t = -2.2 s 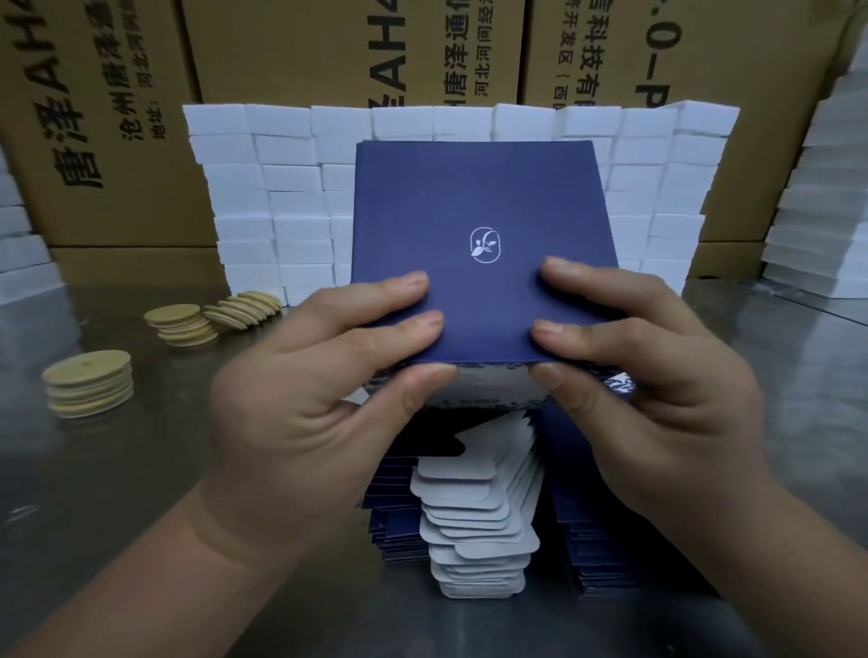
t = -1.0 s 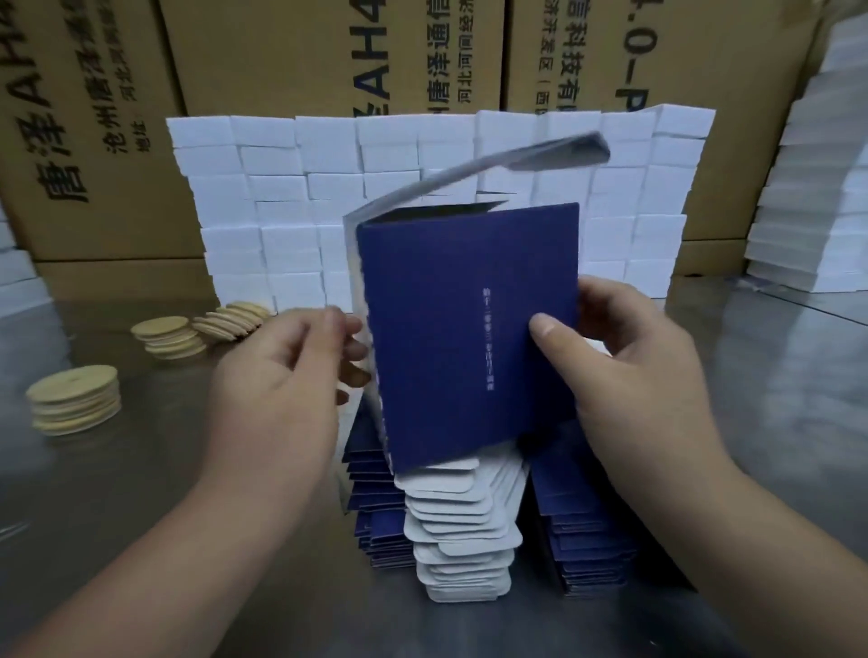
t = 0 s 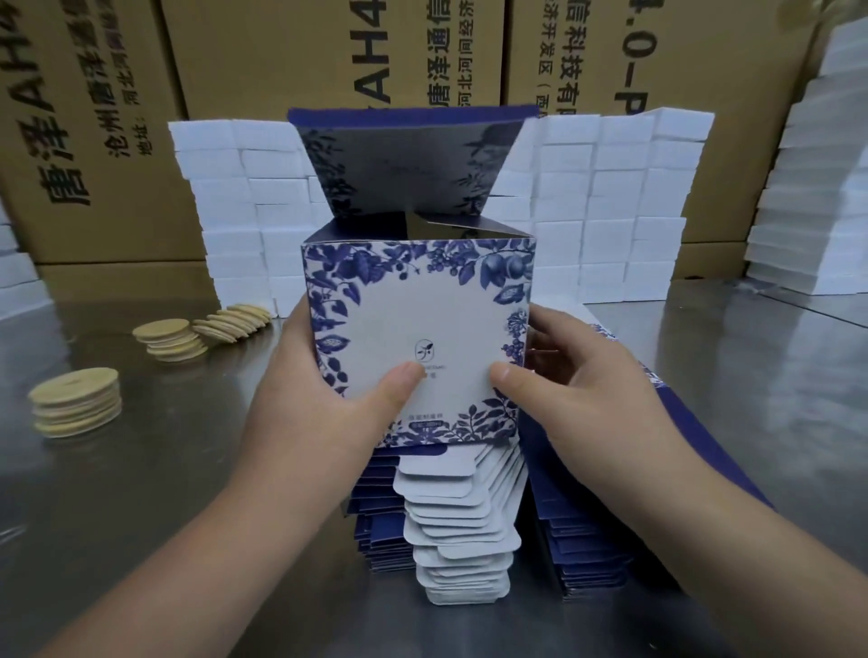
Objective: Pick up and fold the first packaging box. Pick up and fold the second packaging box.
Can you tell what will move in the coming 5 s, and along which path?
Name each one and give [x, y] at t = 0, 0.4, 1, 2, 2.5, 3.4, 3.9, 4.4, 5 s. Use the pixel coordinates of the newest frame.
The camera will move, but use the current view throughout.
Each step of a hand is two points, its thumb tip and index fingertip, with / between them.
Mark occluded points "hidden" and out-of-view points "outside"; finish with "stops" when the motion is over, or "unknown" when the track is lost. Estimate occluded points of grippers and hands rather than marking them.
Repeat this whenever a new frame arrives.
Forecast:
blue and white floral packaging box: [418, 326] [382, 309] [332, 320] [287, 326] [302, 318] [294, 322] stops
blue and white floral packaging box: [536, 434] [536, 434] [536, 434] [536, 434] [536, 434] [536, 434] [505, 380] [483, 374] [491, 342]
left hand: [420, 365]/[371, 304] [357, 341]/[317, 265] [420, 373]/[245, 250] [337, 407]/[301, 376] [340, 376]/[312, 351] [341, 356]/[382, 361] [365, 377]/[388, 343] [335, 352]/[367, 346] [365, 372]/[359, 329]
right hand: [485, 369]/[474, 315] [458, 416]/[458, 293] [420, 461]/[396, 363] [419, 463]/[396, 400] [418, 464]/[394, 402] [613, 310]/[628, 340] [582, 315]/[582, 311] [609, 309]/[601, 270] [615, 328]/[591, 310]

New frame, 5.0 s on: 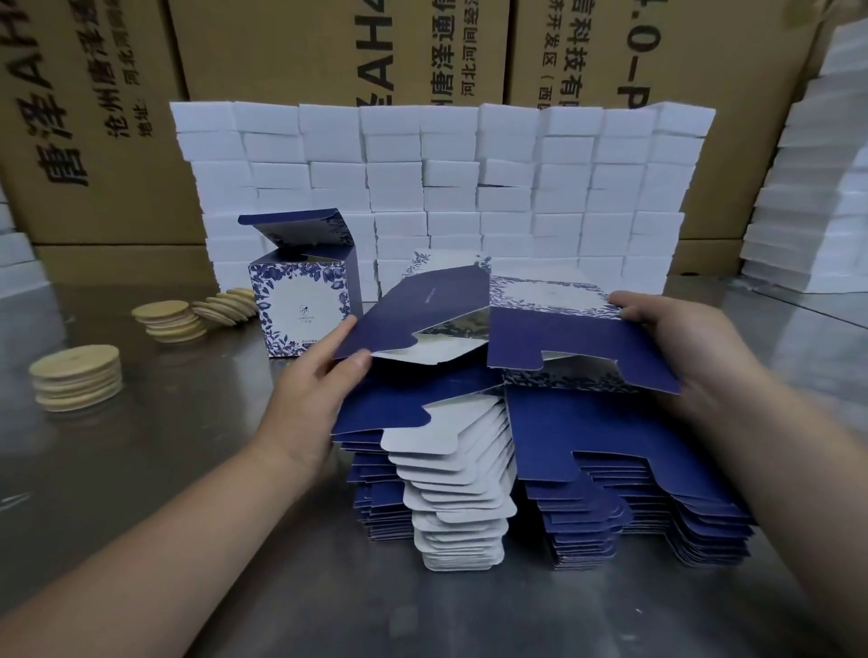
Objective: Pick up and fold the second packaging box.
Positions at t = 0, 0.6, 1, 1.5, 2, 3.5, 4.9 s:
blue and white floral packaging box: [491, 319] [474, 309] [464, 287] [483, 292] [447, 281] [454, 286] [479, 309]
left hand: [366, 350]/[361, 309] [372, 354]/[357, 283] [405, 352]/[361, 255] [382, 341]/[389, 303] [411, 350]/[337, 236] [395, 324]/[419, 249] [433, 396]/[484, 376]
right hand: [611, 313]/[589, 296] [573, 287]/[560, 298] [554, 310]/[548, 230] [527, 343]/[569, 200] [558, 314]/[547, 268] [533, 318]/[527, 261] [549, 285]/[566, 279]

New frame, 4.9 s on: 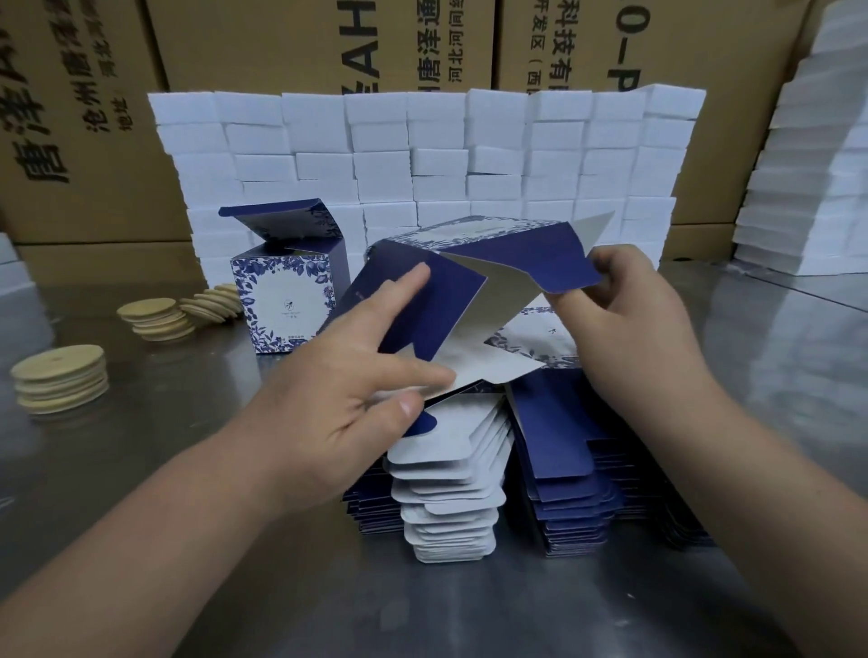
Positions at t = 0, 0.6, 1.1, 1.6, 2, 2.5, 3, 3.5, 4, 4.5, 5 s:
blue and white floral packaging box: [461, 296] [456, 280] [459, 269] [450, 241] [456, 234] [449, 245] [443, 256] [439, 259] [453, 258] [455, 261] [447, 272]
left hand: [417, 387]/[471, 365] [428, 386]/[398, 231] [381, 350]/[384, 221] [350, 331]/[323, 191] [385, 332]/[355, 239] [396, 327]/[313, 199] [363, 318]/[326, 214] [357, 322]/[369, 313] [373, 327]/[378, 261] [378, 328]/[387, 258] [387, 338]/[415, 299]
right hand: [537, 271]/[554, 265] [536, 268]/[512, 273] [517, 254]/[526, 216] [501, 309]/[555, 186] [521, 300]/[506, 239] [520, 299]/[498, 264] [520, 307]/[522, 229] [516, 311]/[505, 223] [517, 304]/[520, 234] [484, 336]/[472, 254] [471, 358]/[489, 250]

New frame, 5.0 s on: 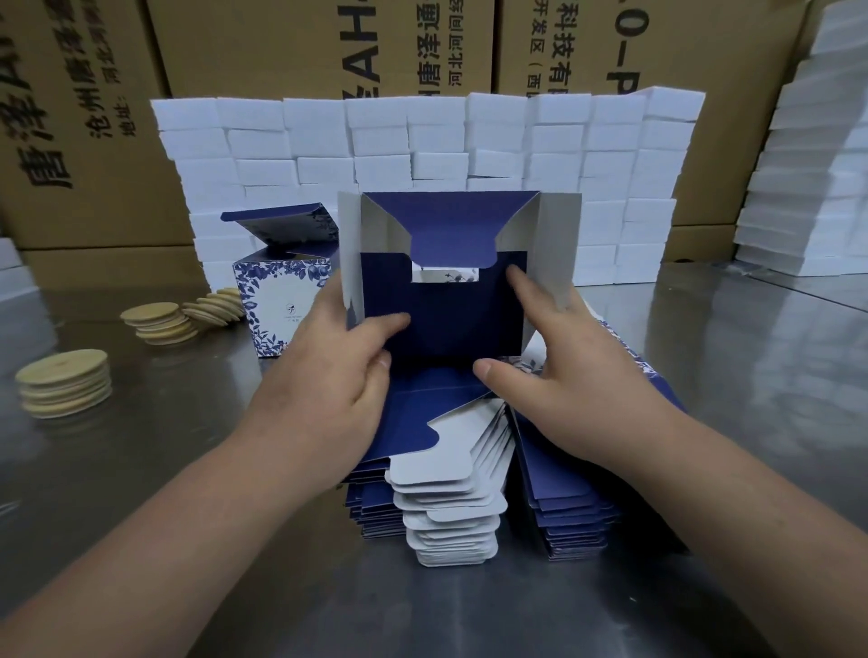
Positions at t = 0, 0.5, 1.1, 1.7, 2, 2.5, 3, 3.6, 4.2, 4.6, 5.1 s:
blue and white floral packaging box: [448, 277] [423, 286] [410, 289] [400, 292] [388, 296] [385, 293] [445, 313] [445, 308] [453, 312] stops
left hand: [389, 342]/[417, 303] [393, 327]/[395, 273] [341, 294]/[364, 211] [288, 287]/[325, 198] [321, 293]/[316, 211] [310, 290]/[323, 202] [351, 307]/[393, 254] [378, 330]/[391, 237] [409, 332]/[355, 220] [414, 331]/[371, 230] [435, 338]/[351, 203]
right hand: [473, 362]/[490, 254] [468, 369]/[474, 267] [465, 379]/[454, 280] [467, 382]/[452, 285] [464, 388]/[442, 288] [480, 364]/[469, 387] [485, 326]/[532, 201] [496, 316]/[525, 218] [478, 340]/[479, 271] [468, 343]/[469, 303] [475, 346]/[520, 226]

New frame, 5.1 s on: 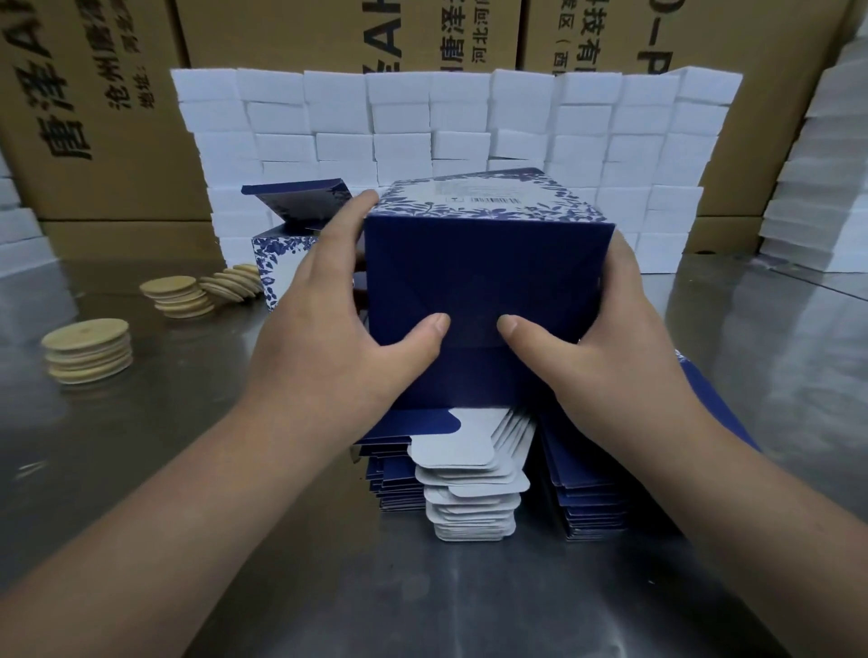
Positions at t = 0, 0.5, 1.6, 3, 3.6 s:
blue and white floral packaging box: [483, 292] [486, 292] [487, 287] [496, 304] [490, 186]
left hand: [464, 313]/[384, 171] [458, 320]/[395, 193] [443, 310]/[397, 207] [417, 300]/[358, 192] [410, 313]/[432, 183]
right hand: [504, 323]/[554, 203] [503, 315]/[576, 196] [511, 312]/[568, 222] [609, 258]/[601, 153] [612, 239]/[624, 203]

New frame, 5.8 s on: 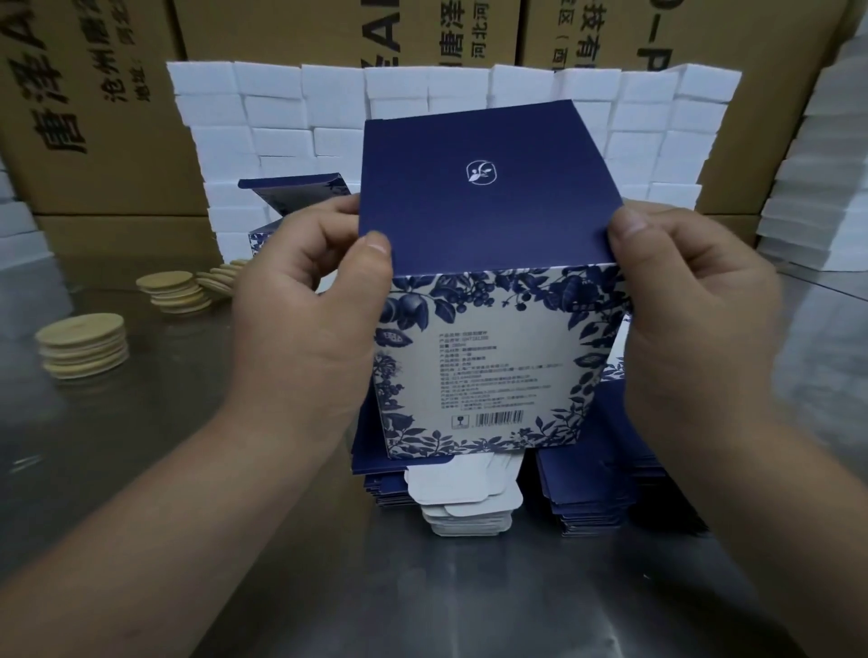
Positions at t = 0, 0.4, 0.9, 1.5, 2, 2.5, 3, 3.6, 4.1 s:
blue and white floral packaging box: [491, 285] [489, 299] [490, 310] [487, 312] [486, 314] [482, 310] [482, 312] [490, 305] [483, 282]
left hand: [395, 231]/[411, 237] [378, 244]/[397, 230] [403, 228]/[415, 227] [467, 262]/[470, 222] [472, 258]/[476, 224] [462, 252]/[471, 227] [458, 255]/[466, 229] [473, 298]/[421, 220] [325, 231]/[383, 244]
right hand: [598, 217]/[577, 255] [613, 219]/[643, 200] [611, 211]/[601, 186] [491, 276]/[525, 226] [497, 268]/[526, 231] [554, 254]/[563, 222] [584, 246]/[566, 218] [588, 238]/[561, 224] [588, 246]/[576, 237]

